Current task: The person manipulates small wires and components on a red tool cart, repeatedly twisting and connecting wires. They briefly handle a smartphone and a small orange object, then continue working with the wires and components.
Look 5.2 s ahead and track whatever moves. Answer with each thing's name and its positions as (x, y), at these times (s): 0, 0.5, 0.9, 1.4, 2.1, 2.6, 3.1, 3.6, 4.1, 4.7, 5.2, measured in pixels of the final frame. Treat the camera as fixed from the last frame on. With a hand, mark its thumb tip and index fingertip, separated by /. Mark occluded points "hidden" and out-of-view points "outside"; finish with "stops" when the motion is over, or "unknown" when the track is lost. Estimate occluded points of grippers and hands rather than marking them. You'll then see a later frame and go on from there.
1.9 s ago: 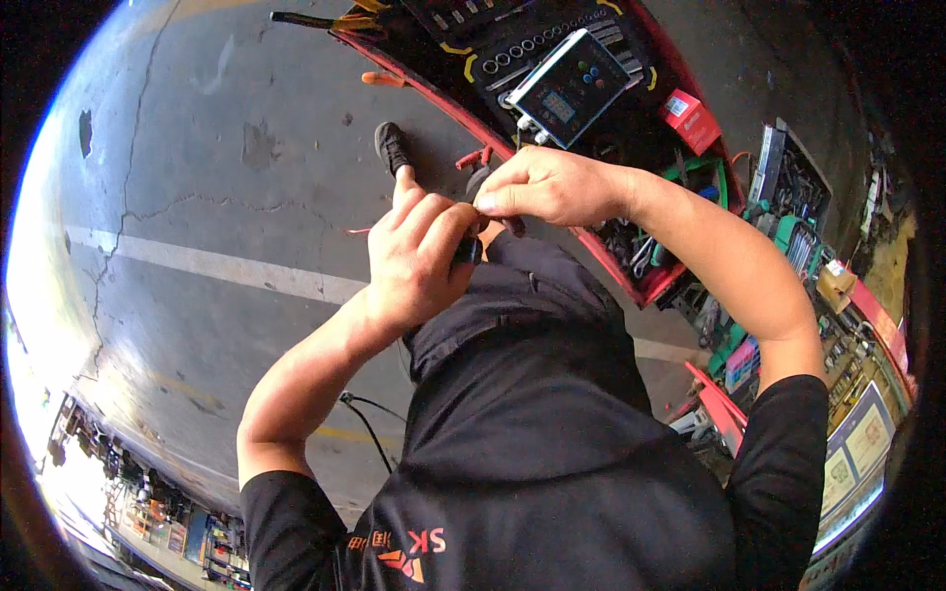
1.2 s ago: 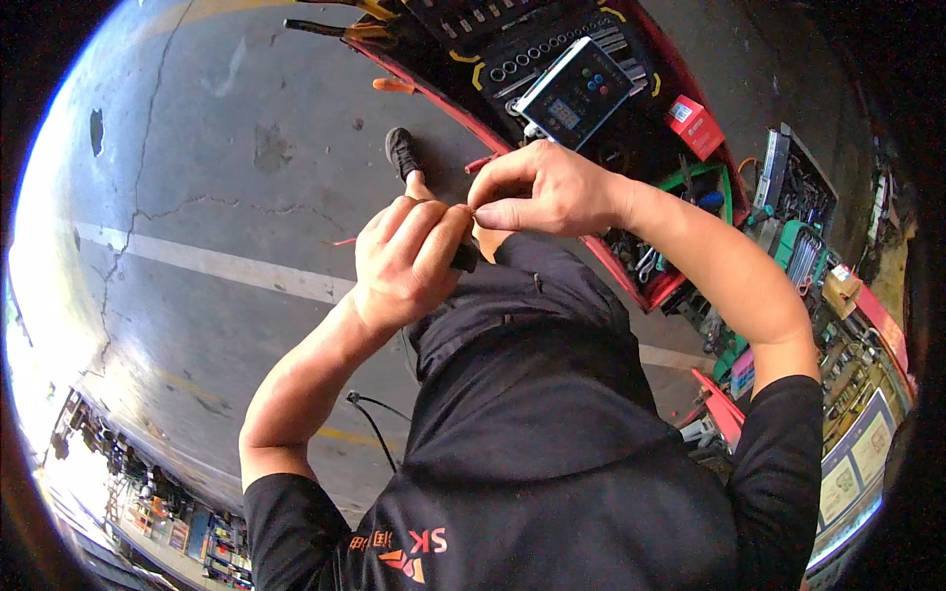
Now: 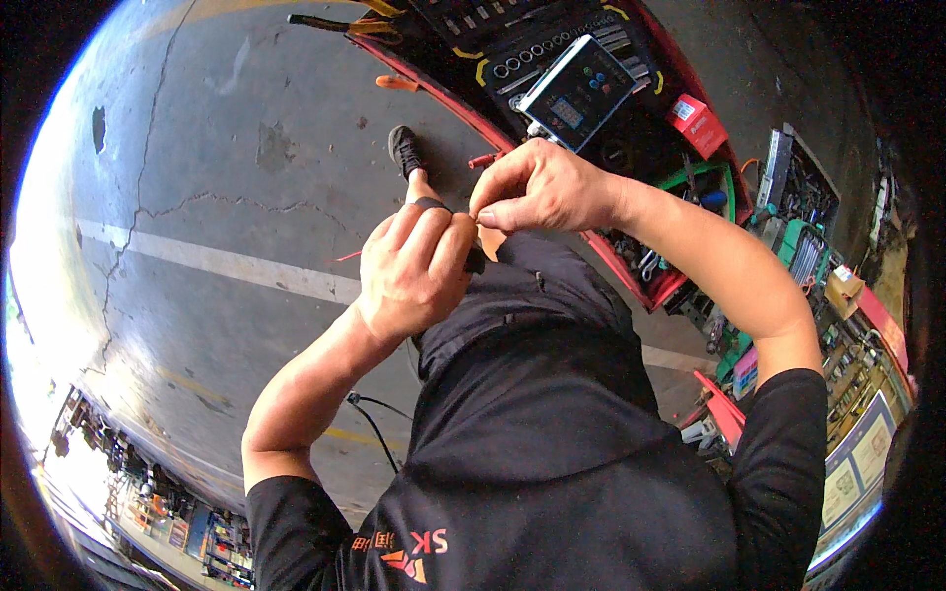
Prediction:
black plug with red and black wire leads: (473, 259) (448, 214) (489, 256) (451, 189) (473, 218) (480, 210) (465, 169) (470, 181) (475, 174) (499, 231) (478, 185)
left hand: (458, 249)/(470, 223) (472, 213)/(471, 218) (474, 240)/(490, 219) (483, 196)/(487, 201) (487, 205)/(488, 196) (487, 189)/(504, 167) (498, 170)/(499, 173) (505, 181)/(507, 177) (512, 184)/(511, 194) (517, 205)/(521, 200) (502, 200)/(507, 209)
right hand: (489, 222)/(477, 221) (505, 208)/(491, 200) (509, 221)/(501, 226) (520, 208)/(513, 194) (515, 203)/(514, 189) (523, 186)/(521, 179) (532, 181)/(529, 174) (539, 188)/(527, 180) (533, 195)/(553, 183) (552, 205)/(528, 204) (543, 208)/(544, 200)

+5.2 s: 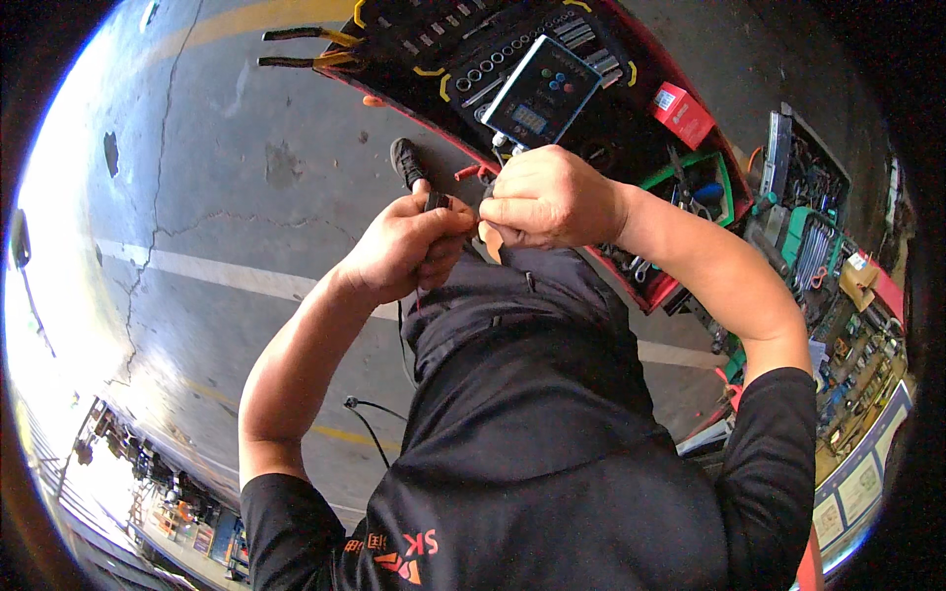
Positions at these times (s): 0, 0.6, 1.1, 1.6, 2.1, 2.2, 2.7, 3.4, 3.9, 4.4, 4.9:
black plug with red and black wire leads: (438, 204) (452, 212) (443, 233) (442, 272) (434, 232) (439, 243) (469, 267) (425, 242) (454, 278) (439, 243) (452, 251)
left hand: (460, 216)/(468, 224) (484, 223)/(485, 223) (476, 245)/(477, 236) (465, 245)/(453, 232) (461, 242)/(469, 244) (467, 250)/(471, 239) (457, 263)/(463, 241) (446, 243)/(451, 245) (447, 263)/(451, 242) (451, 212)/(450, 214) (467, 246)/(466, 232)
right hand: (505, 219)/(502, 212) (517, 232)/(506, 216) (507, 237)/(497, 224) (497, 239)/(492, 228) (497, 237)/(487, 227) (498, 238)/(489, 228) (497, 241)/(493, 236) (482, 250)/(467, 231) (468, 243)/(470, 242) (479, 215)/(477, 211) (490, 238)/(483, 244)

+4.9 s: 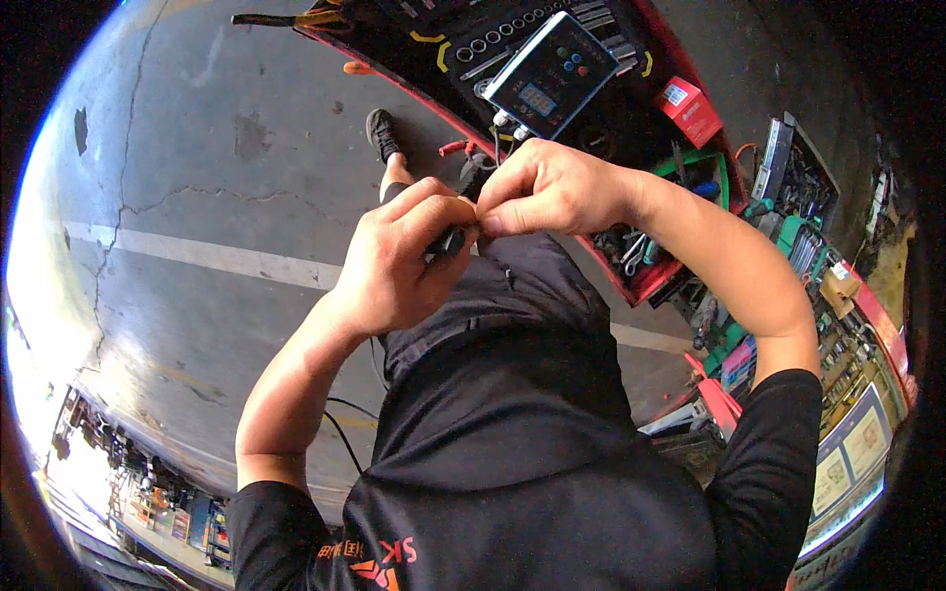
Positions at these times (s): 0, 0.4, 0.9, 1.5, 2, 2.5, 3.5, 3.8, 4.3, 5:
black plug with red and black wire leads: (446, 244) (432, 198) (422, 238) (437, 231) (468, 268) (482, 282) (488, 299) (492, 295) (499, 291) (491, 294)
grey controller cable with wire ends: (497, 148) (497, 151) (497, 154) (496, 152) (518, 196) (521, 209) (503, 205) (506, 202) (518, 207) (523, 218)
left hand: (464, 238)/(464, 223) (456, 209)/(454, 227) (450, 237)/(455, 211) (460, 235)/(463, 246) (486, 260)/(493, 271) (497, 267)/(510, 277) (519, 317)/(515, 317) (521, 313)/(516, 313) (521, 297)/(520, 295) (512, 284)/(505, 289)
right hand: (490, 231)/(480, 236) (496, 223)/(488, 210) (491, 234)/(484, 213) (491, 239)/(483, 225) (558, 241)/(546, 257) (534, 256)/(513, 272) (539, 238)/(515, 257) (534, 263)/(512, 272) (587, 287)/(577, 298) (668, 334)/(648, 340)

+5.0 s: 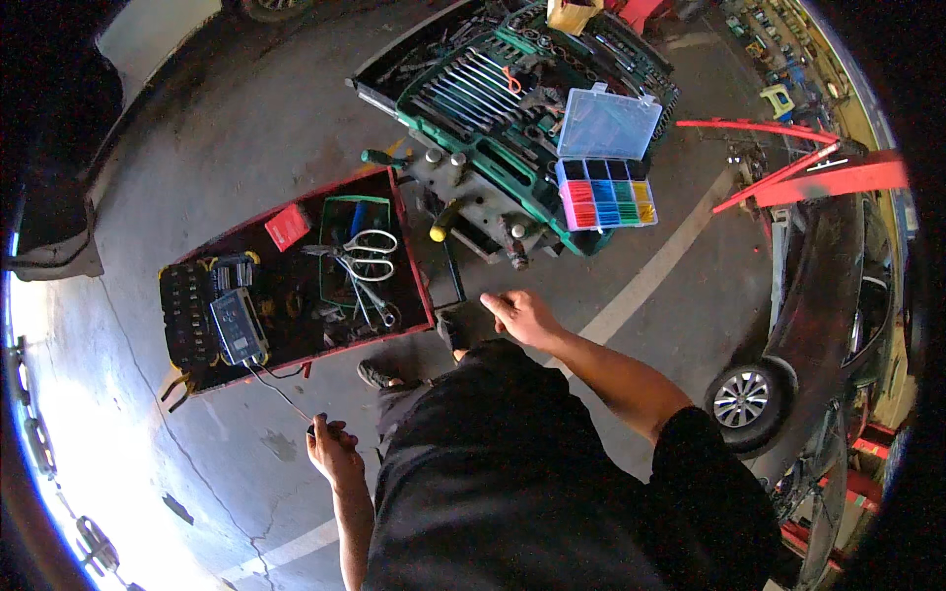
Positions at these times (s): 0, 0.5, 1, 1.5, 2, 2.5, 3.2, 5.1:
black plug with red and black wire leads: (313, 431) (314, 422) (313, 430) (316, 430) (323, 425) (325, 411) (316, 420) (333, 423)
red heat-shrink tube: hidden hidden hidden (586, 171) (491, 283) (380, 412) (380, 403) (576, 185)
left hand: (318, 417)/(325, 421) (313, 408)/(322, 408) (313, 416)/(319, 418) (314, 416)/(318, 421) (317, 409)/(321, 413) (323, 398)/(330, 397) (325, 405)/(329, 401) (346, 418)/(337, 406)
right hand: (487, 300)/(497, 320) (575, 252)/(575, 243) (586, 200)/(587, 199) (584, 206)/(588, 196) (547, 243)/(544, 242) (386, 421)/(392, 418) (386, 407)/(392, 403) (589, 194)/(589, 189)

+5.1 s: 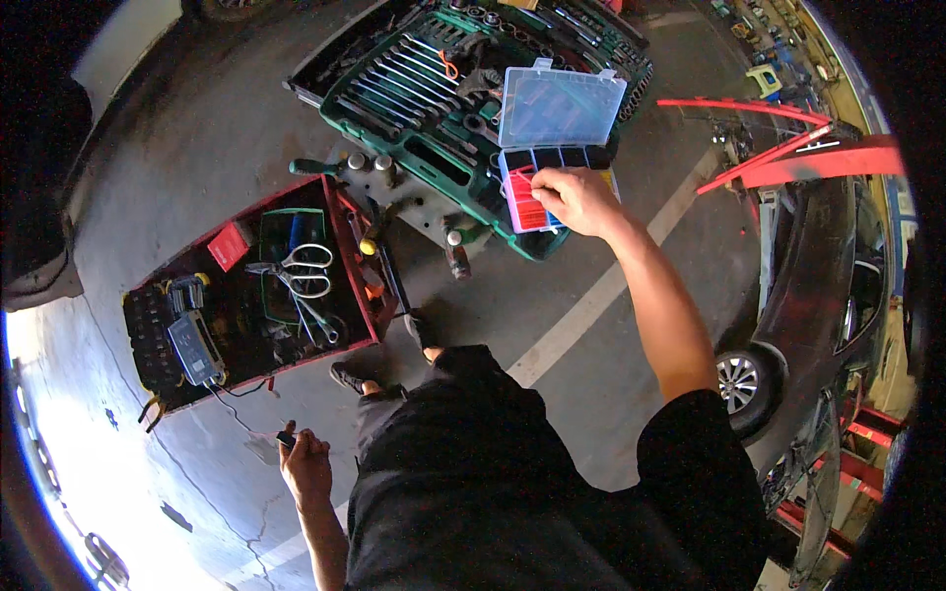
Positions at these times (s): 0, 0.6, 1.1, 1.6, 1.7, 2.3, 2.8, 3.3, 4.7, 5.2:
black plug with red and black wire leads: (288, 440) (284, 438) (286, 436) (293, 431) (296, 430) (292, 433) (275, 432) (281, 436) (257, 415) (280, 434)
grey controller cable with wire ends: (236, 417) (232, 412) (232, 409) (230, 410) (229, 410) (230, 418) (216, 424) (222, 423) (224, 402) (229, 407)
thin red heat-shrink tube: hidden hidden hidden hidden hidden hidden (299, 424) (302, 439) (310, 431) (405, 311)
left hand: (300, 435)/(292, 422) (288, 430)/(288, 421) (293, 432)/(293, 423) (299, 425)/(298, 416) (298, 423)/(299, 412) (296, 420)/(298, 420) (282, 419)/(283, 418) (288, 429)/(289, 421) (248, 412)/(261, 405) (284, 422)/(289, 421)
right hand: (540, 187)/(540, 182) (576, 149)/(571, 140) (525, 164)/(529, 164) (535, 162)/(533, 157) (540, 157)/(540, 153) (466, 247)/(448, 233) (299, 429)/(315, 419) (307, 445)/(320, 446) (319, 437)/(327, 432) (378, 349)/(350, 329)

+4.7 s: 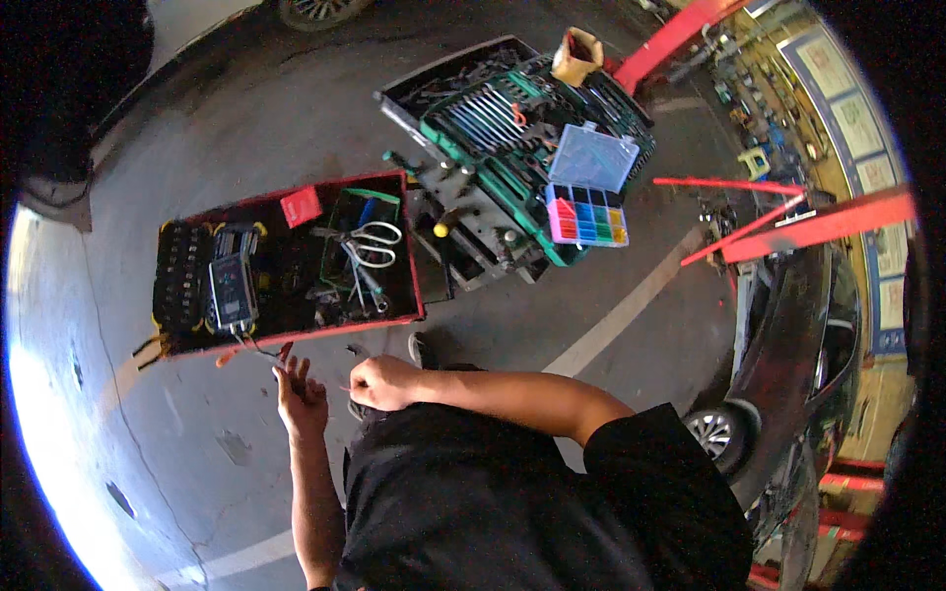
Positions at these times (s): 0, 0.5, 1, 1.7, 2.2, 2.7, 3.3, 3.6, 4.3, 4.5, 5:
black plug with red and black wire leads: (285, 369) (306, 393) (309, 399) (306, 406) (305, 409) (307, 410) (308, 397) (315, 385) (304, 382) stops
grey controller cable with wire ends: (254, 347) (259, 353) (261, 357) (257, 358) (257, 359) (257, 360) (254, 359) (258, 359) (247, 366) stops
thin red heat-shrink tube: (344, 389) (462, 287) (560, 206) (560, 198) hidden hidden hidden hidden hidden hidden hidden
red heat-shrink tube: hidden hidden hidden hidden (558, 204) (564, 218) (502, 259) (375, 353) (362, 364) stops
left hand: (277, 364)/(293, 361) (312, 381)/(317, 382) (314, 387)/(319, 386) (310, 393)/(314, 392) (308, 398)/(312, 394) (310, 397)/(315, 395) (314, 382)/(316, 380) (321, 370)/(325, 369) (311, 365)/(314, 368) stops
right hand: (354, 395)/(360, 394) (443, 306)/(424, 283) (565, 209)/(567, 208) (567, 200)/(568, 199) (566, 204)/(568, 200) (570, 213)/(570, 220) (510, 247)/(509, 258) (386, 348)/(383, 347) (371, 363)/(378, 363) stops

